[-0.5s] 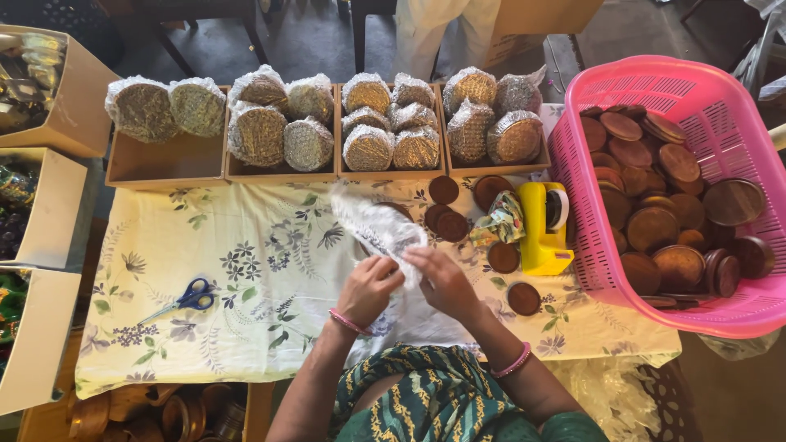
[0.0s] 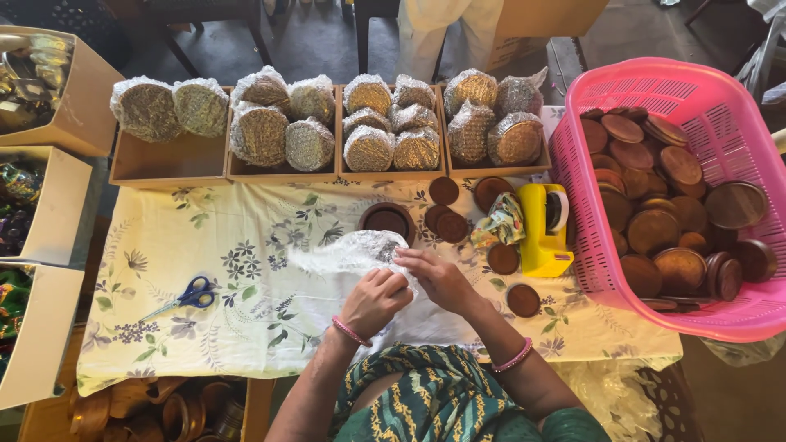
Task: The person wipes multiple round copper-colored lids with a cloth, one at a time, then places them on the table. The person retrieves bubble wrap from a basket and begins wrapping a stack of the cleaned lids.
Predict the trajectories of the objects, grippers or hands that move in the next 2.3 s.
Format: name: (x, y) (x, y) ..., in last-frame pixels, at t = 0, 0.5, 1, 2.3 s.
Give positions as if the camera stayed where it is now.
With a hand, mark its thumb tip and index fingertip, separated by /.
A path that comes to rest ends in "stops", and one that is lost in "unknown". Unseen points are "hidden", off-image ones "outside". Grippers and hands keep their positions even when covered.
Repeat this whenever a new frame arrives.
clear bubble wrap sheet: (356, 254) (393, 254) (358, 251) (400, 260)
left hand: (401, 302)/(404, 297) (413, 324)/(418, 320) (415, 295)/(410, 268) (379, 241)/(391, 234)
right hand: (412, 275)/(399, 260) (450, 236)/(445, 230) (422, 287)/(412, 267) (416, 278)/(406, 260)

